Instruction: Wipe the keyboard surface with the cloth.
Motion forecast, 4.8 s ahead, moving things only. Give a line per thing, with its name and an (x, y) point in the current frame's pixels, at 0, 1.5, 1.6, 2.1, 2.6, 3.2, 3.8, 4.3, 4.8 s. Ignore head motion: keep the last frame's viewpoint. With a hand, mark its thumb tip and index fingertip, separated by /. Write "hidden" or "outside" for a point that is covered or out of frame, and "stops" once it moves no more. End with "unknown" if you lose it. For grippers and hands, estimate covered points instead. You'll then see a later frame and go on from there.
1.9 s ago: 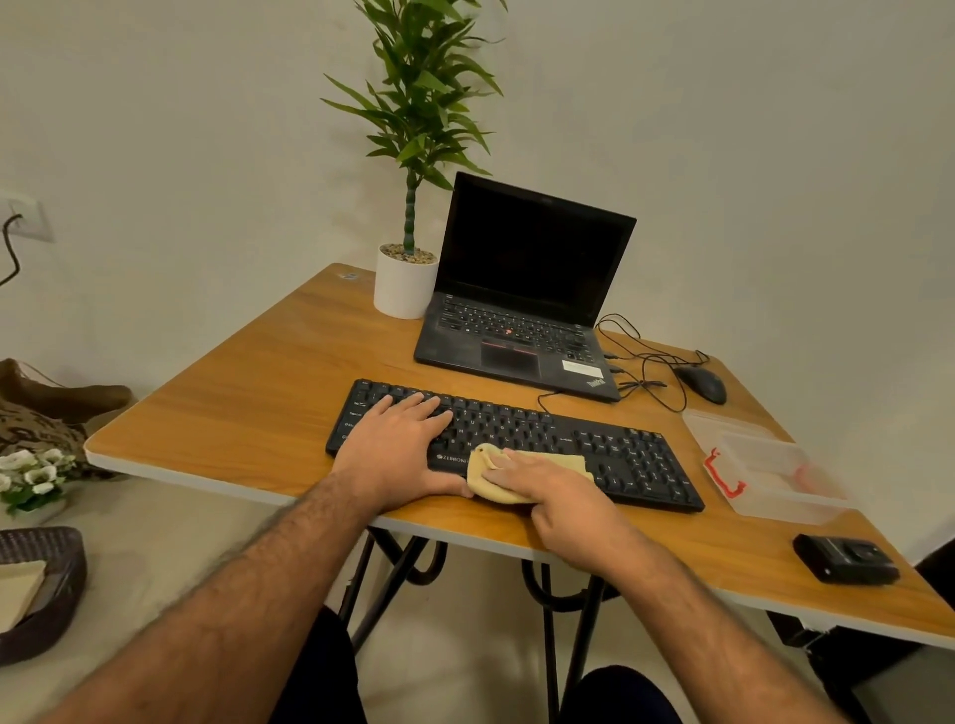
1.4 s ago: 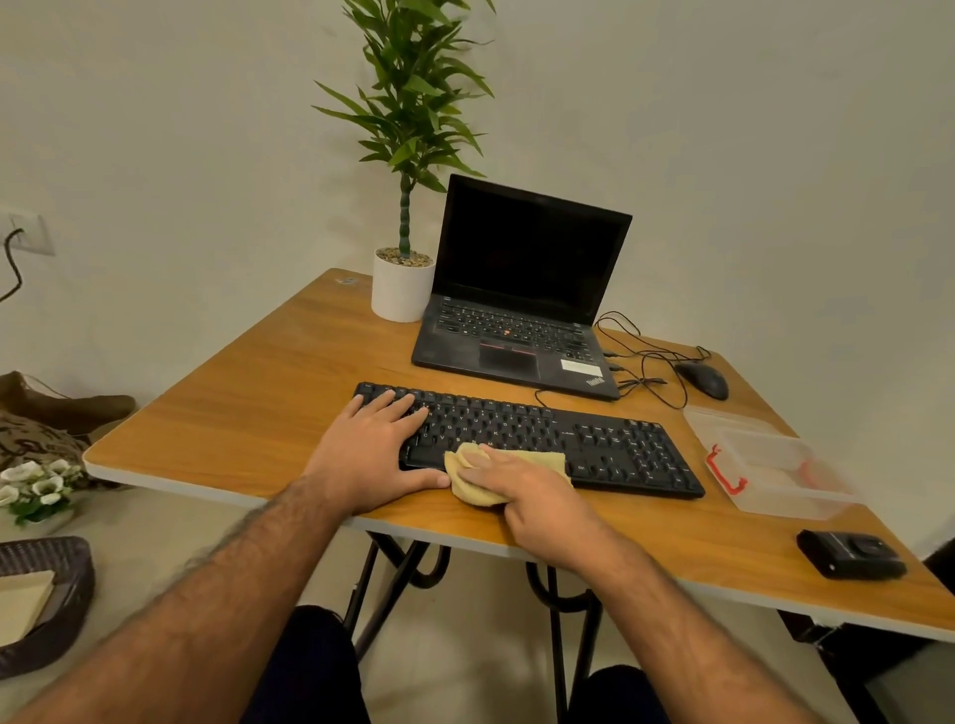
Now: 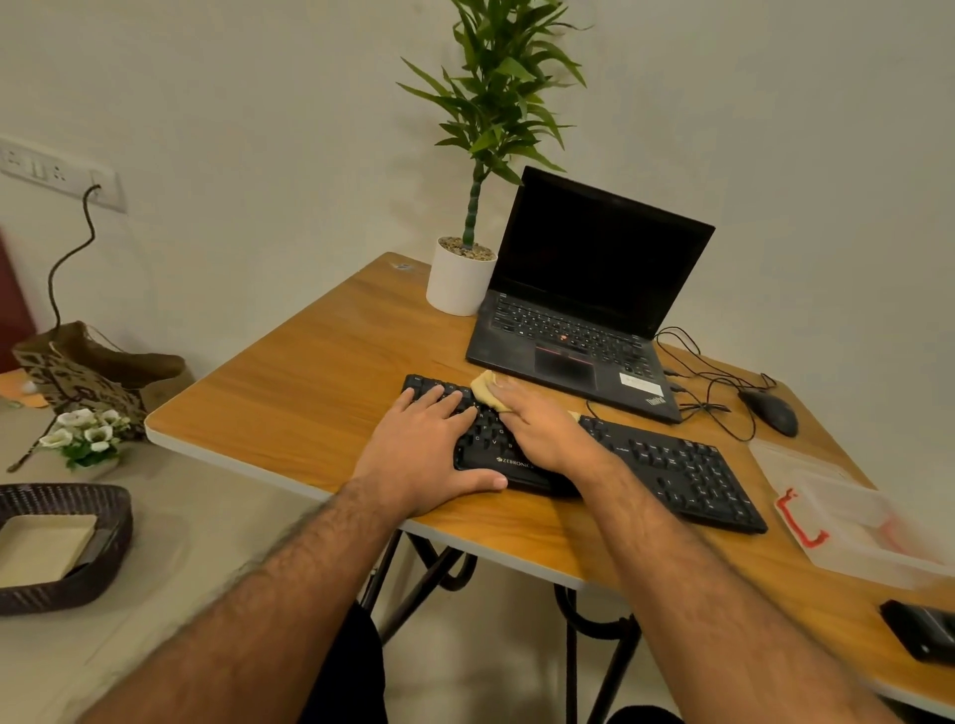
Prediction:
yellow cleaning cloth: (485, 390) (512, 436) (500, 429) (500, 452) (521, 496) (490, 384) (460, 392) (458, 411) (465, 435)
black external keyboard: (585, 446) (599, 460) (601, 459) (599, 458) (595, 460) (590, 456) stops
left hand: (510, 478)/(476, 400) (512, 488)/(478, 402) (511, 487)/(479, 402) (510, 487)/(476, 402) (492, 485)/(471, 397) (482, 477)/(437, 377) stops
right hand: (502, 408)/(492, 374) (542, 456)/(515, 422) (524, 449)/(503, 415) (517, 480)/(496, 428) (556, 505)/(500, 464) (498, 391)/(483, 390) (471, 406)/(464, 373) (479, 432)/(460, 389) (491, 456)/(469, 412)

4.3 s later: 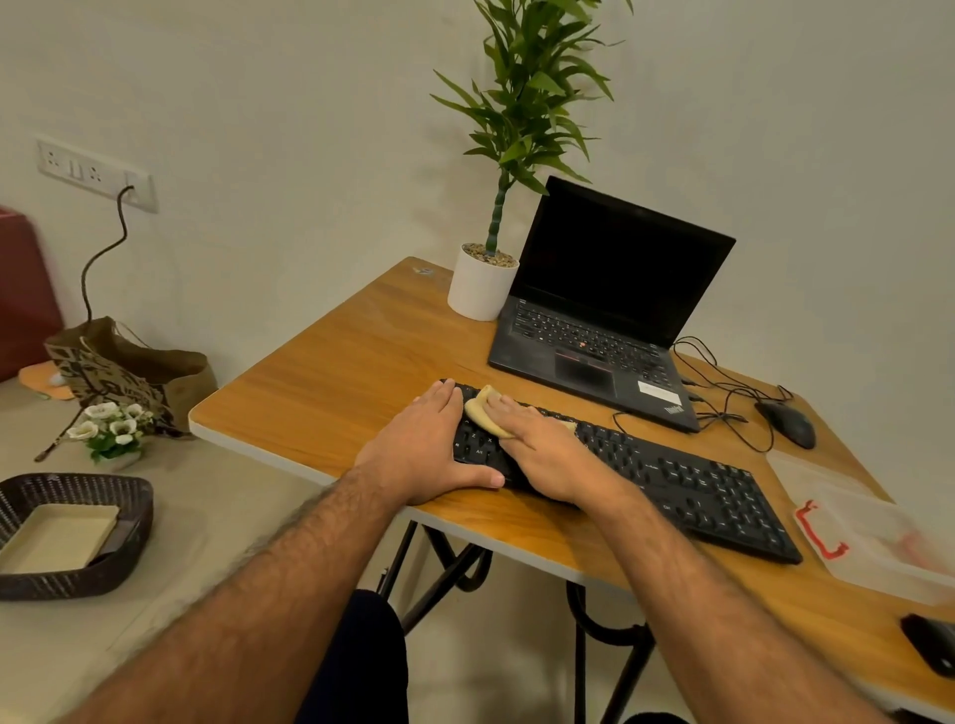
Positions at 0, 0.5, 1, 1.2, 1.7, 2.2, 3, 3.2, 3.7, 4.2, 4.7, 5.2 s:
yellow cleaning cloth: (483, 413) (491, 437) (494, 464) (497, 476) (552, 427) (463, 384) (467, 394) (468, 396) (473, 410) (480, 426) (480, 435) (489, 479)
left hand: (507, 475)/(461, 375) (508, 476)/(460, 377) (497, 479)/(461, 377) (486, 469)/(460, 376) (492, 468)/(439, 371) (491, 470)/(445, 384) (493, 457)/(451, 389) (493, 454)/(452, 386) (491, 455)/(449, 387) (493, 457)/(448, 387) (489, 454)/(447, 384) (477, 453)/(446, 386)
right hand: (504, 434)/(486, 393) (517, 458)/(495, 415) (524, 488)/(489, 440) (535, 501)/(491, 449) (589, 422)/(549, 397) (477, 398)/(465, 371) (493, 413)/(468, 385) (491, 411)/(471, 381) (507, 432)/(476, 399) (525, 441)/(479, 407) (520, 457)/(479, 410) (533, 498)/(480, 448)

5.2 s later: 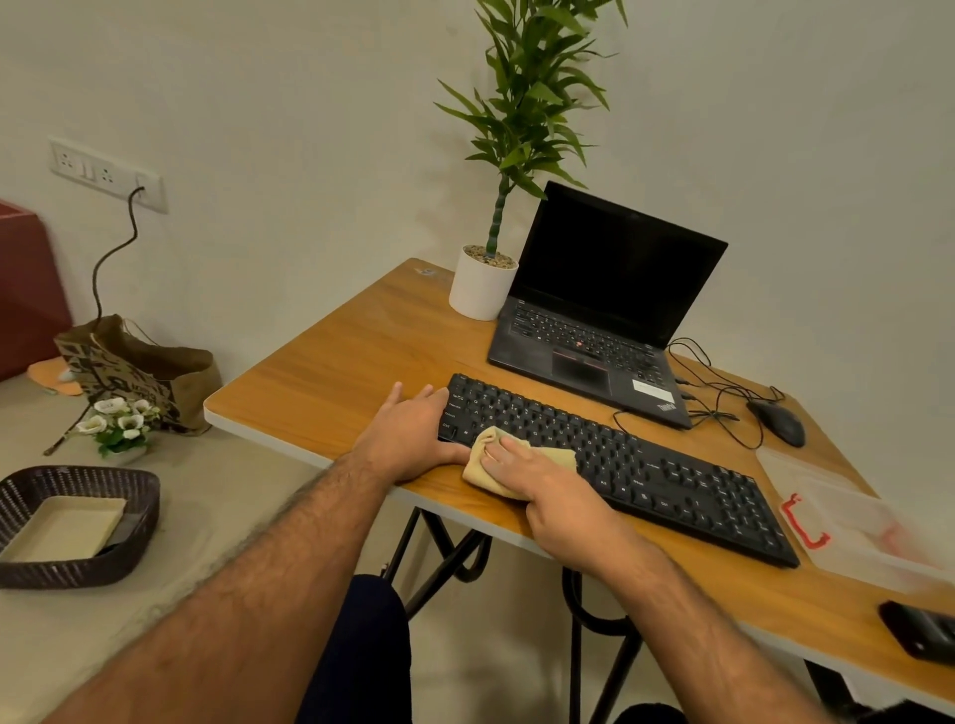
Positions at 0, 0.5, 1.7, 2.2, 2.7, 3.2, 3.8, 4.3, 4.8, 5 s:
yellow cleaning cloth: (486, 467) (480, 410) (456, 446) (466, 434) (493, 384) (457, 402) (483, 388) (475, 383) (464, 374) (458, 377)
left hand: (476, 444)/(447, 381) (472, 449)/(444, 383) (466, 446)/(451, 397) stops
right hand: (528, 486)/(479, 438) (510, 432)/(481, 394) (490, 445)/(433, 428) (499, 430)/(450, 413) (518, 392)/(489, 372) (485, 424)/(447, 389) (515, 384)/(479, 371) (496, 390)/(463, 370) (483, 378)/(455, 372) (480, 383)/(450, 368)

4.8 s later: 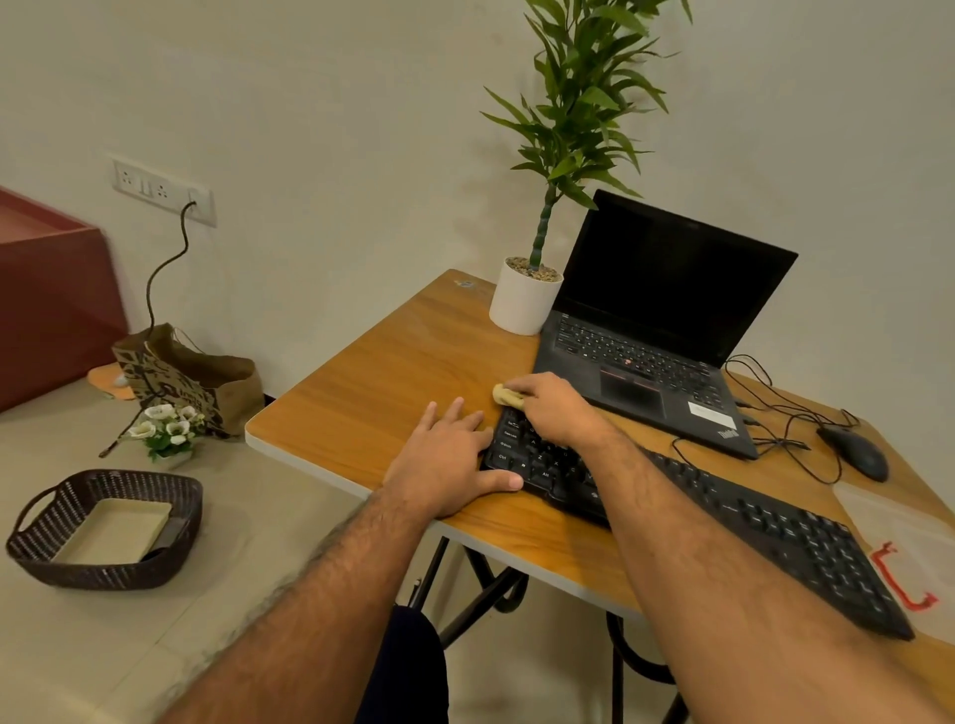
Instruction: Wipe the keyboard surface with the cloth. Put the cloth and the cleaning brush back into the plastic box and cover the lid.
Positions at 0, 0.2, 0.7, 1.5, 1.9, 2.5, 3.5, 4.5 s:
yellow cleaning cloth: (509, 397) (503, 401) (496, 423) (721, 551) (869, 628) (953, 703) outside outside
black external keyboard: (686, 503) (683, 504) (674, 502) (743, 551) (743, 551) (743, 551) (761, 553) (701, 474)
left hand: (522, 476)/(497, 424) (521, 474)/(498, 424) (505, 473)/(469, 407) (723, 469)/(660, 439) (877, 560)/(854, 558) (909, 668)/(857, 589) (659, 530)/(648, 460) (562, 457)/(567, 419)
right hand: (528, 401)/(499, 393) (525, 407)/(494, 389) (504, 465)/(464, 457) (755, 528)/(732, 482) (913, 597)/(899, 593) outside (768, 580)/(776, 519) (730, 522)/(724, 481)

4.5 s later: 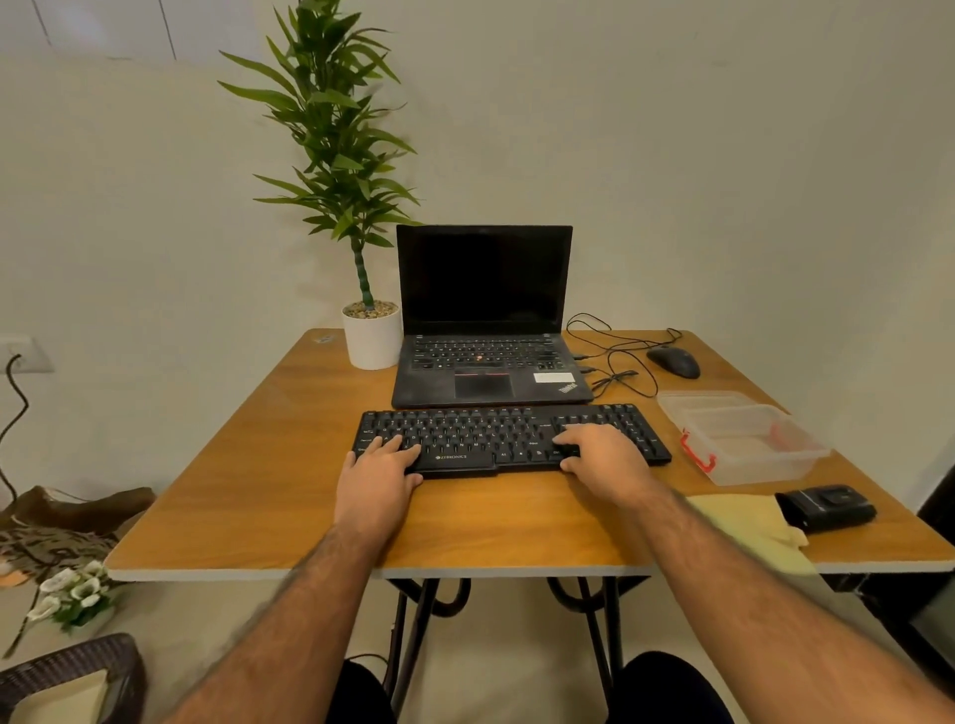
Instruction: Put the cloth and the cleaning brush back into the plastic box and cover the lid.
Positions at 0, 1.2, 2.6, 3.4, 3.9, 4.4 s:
yellow cleaning cloth: (751, 527) (751, 527) (700, 532) (737, 494) (734, 499) (748, 500)
left hand: (419, 466)/(417, 433) (420, 452)/(412, 426) (672, 498)/(668, 481) (703, 437)/(733, 468) (709, 450)/(703, 477) (740, 463)/(727, 470)
right hand: (564, 462)/(555, 432) (561, 451)/(565, 416) (711, 583)/(701, 512) (749, 421)/(740, 436) (722, 417)/(710, 407) (726, 409)/(718, 415)

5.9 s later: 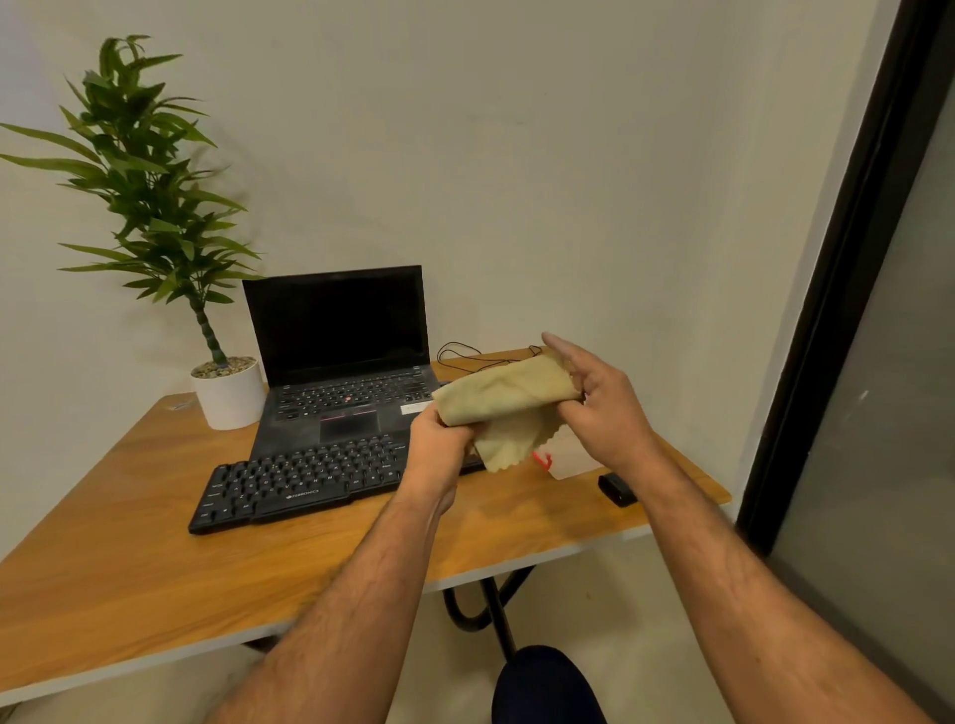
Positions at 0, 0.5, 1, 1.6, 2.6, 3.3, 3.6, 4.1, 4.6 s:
yellow cleaning cloth: (507, 403) (524, 424) (543, 432) (584, 404) (581, 433) (583, 440) (581, 440) (578, 443) (580, 434)
left hand: (485, 427)/(479, 392) (487, 402)/(492, 388) (512, 413)/(526, 406) (553, 402)/(549, 409) (548, 425)/(544, 422) (548, 429)/(546, 428) (546, 426)/(546, 430) (547, 428)/(550, 429) (619, 461)/(598, 465)
right hand: (568, 407)/(544, 335) (564, 419)/(552, 374) (557, 436)/(553, 413) (600, 393)/(603, 383) (599, 397)/(588, 399) (601, 416)/(592, 422) (602, 423)/(596, 427) (593, 424)/(587, 426) (648, 426)/(654, 431)

